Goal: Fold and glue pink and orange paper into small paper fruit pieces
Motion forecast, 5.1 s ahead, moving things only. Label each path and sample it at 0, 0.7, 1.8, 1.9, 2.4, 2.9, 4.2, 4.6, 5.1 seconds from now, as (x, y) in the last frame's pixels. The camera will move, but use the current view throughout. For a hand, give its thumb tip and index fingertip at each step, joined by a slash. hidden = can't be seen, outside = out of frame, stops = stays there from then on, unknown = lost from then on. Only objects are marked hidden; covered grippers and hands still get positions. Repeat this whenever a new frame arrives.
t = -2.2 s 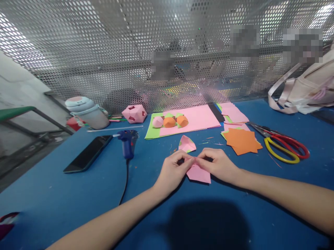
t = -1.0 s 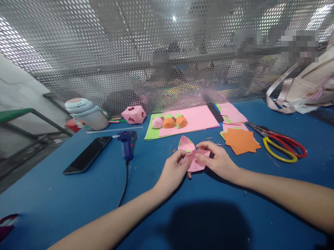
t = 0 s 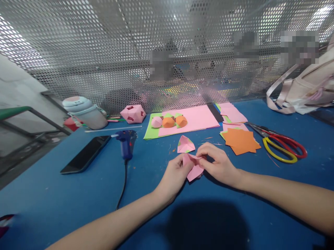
left hand: (196, 160)/(198, 165) (188, 153)/(194, 157) (190, 154)/(195, 157) (191, 154)/(195, 157) (194, 156)/(196, 159) (191, 154)/(194, 157) (194, 158)/(195, 156) (192, 157)/(194, 159) (191, 155)/(195, 152)

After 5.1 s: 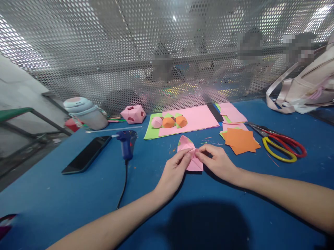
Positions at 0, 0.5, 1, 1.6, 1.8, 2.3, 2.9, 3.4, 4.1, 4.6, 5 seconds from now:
folded pink paper piece: (194, 161) (195, 164) (195, 164) (195, 165) (195, 165) (195, 166) (195, 168) (195, 169) (196, 170) stops
left hand: (190, 154)/(195, 152) (190, 154)/(198, 161) (189, 153)/(197, 161) (191, 154)/(195, 163) (190, 154)/(195, 161) (190, 155)/(194, 159) (191, 156)/(194, 160) (192, 157)/(194, 160) (193, 158)/(195, 162) (194, 160)/(197, 164) (194, 157)/(196, 163)

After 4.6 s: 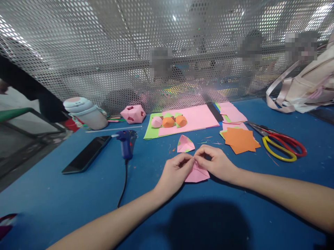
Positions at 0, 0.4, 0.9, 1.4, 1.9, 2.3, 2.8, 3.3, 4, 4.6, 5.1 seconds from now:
folded pink paper piece: (197, 173) (196, 171) (195, 169) (195, 170) (192, 166) (193, 167) (195, 168) stops
left hand: (194, 160)/(197, 164) (193, 157)/(196, 163) (192, 156)/(194, 161) (193, 158)/(197, 158) (189, 155)/(193, 155) (191, 155)/(195, 157) (192, 155)/(196, 158) (193, 157)/(196, 160) (189, 157)/(192, 161) (194, 158)/(196, 157) (194, 159)/(196, 160)
right hand: (198, 157)/(197, 162) (197, 156)/(196, 160) (196, 157)/(193, 159) (196, 160)/(193, 155) (199, 157)/(197, 162) (199, 157)/(198, 162) (198, 154)/(198, 160) (197, 156)/(197, 160) (197, 158)/(197, 163) stops

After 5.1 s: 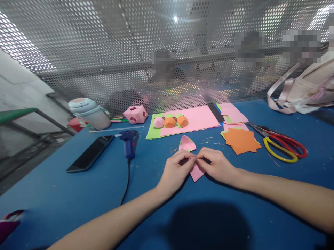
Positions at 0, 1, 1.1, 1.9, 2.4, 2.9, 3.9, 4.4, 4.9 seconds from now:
folded pink paper piece: (196, 169) (199, 162) (198, 163) (197, 164) (196, 165) (196, 167) (200, 171) stops
left hand: (195, 158)/(198, 159) (193, 153)/(199, 152) (193, 154)/(198, 152) (193, 155)/(196, 155) (193, 153)/(195, 158) (194, 155)/(195, 157) (197, 160)/(199, 161) (200, 161)/(198, 166) (202, 165)/(194, 169)
right hand: (198, 159)/(197, 164) (200, 152)/(198, 156) (200, 153)/(198, 157) (200, 151)/(198, 156) (200, 154)/(199, 158) (199, 155)/(198, 159) (200, 156)/(201, 161) stops

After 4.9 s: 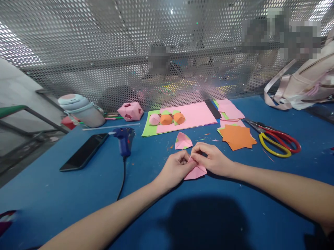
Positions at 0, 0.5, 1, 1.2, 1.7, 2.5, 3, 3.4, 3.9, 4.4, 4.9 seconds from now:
folded pink paper piece: (196, 169) (192, 165) (191, 164) (192, 163) (190, 159) (189, 157) (190, 158) (191, 160) (190, 160) (190, 161) (187, 160)
left hand: (197, 161)/(190, 166) (193, 156)/(188, 163) (190, 155)/(185, 162) (192, 156)/(187, 162) (189, 154)/(186, 158) (189, 152)/(185, 153) (187, 150)/(193, 153) (189, 151)/(193, 153) (192, 155)/(186, 158) (190, 155)/(184, 160) (189, 150)/(191, 148)

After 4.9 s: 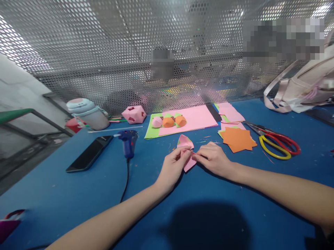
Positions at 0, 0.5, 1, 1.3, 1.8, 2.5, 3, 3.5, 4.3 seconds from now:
folded pink paper piece: (189, 161) (188, 160) (188, 160) (189, 158) (191, 158) (195, 168) (195, 166) (199, 174) (199, 174)
green and pink paper cone: (185, 142) (185, 142) (185, 142) (185, 142) (185, 142) (185, 142) (185, 142) (184, 136) (192, 125)
left hand: (190, 152)/(193, 149) (183, 148)/(191, 146) (185, 150)/(190, 147) (186, 151)/(191, 148) (187, 151)/(190, 148) (193, 156)/(195, 159) (191, 160)/(194, 160) (195, 168)/(203, 168) (195, 168)/(203, 168)
right hand: (194, 156)/(199, 161) (194, 155)/(196, 159) (195, 153)/(197, 158) (197, 149)/(195, 155) (197, 150)/(198, 155) (195, 156)/(197, 161) (199, 141)/(196, 142) (185, 133)/(189, 139) (194, 128)/(195, 127)

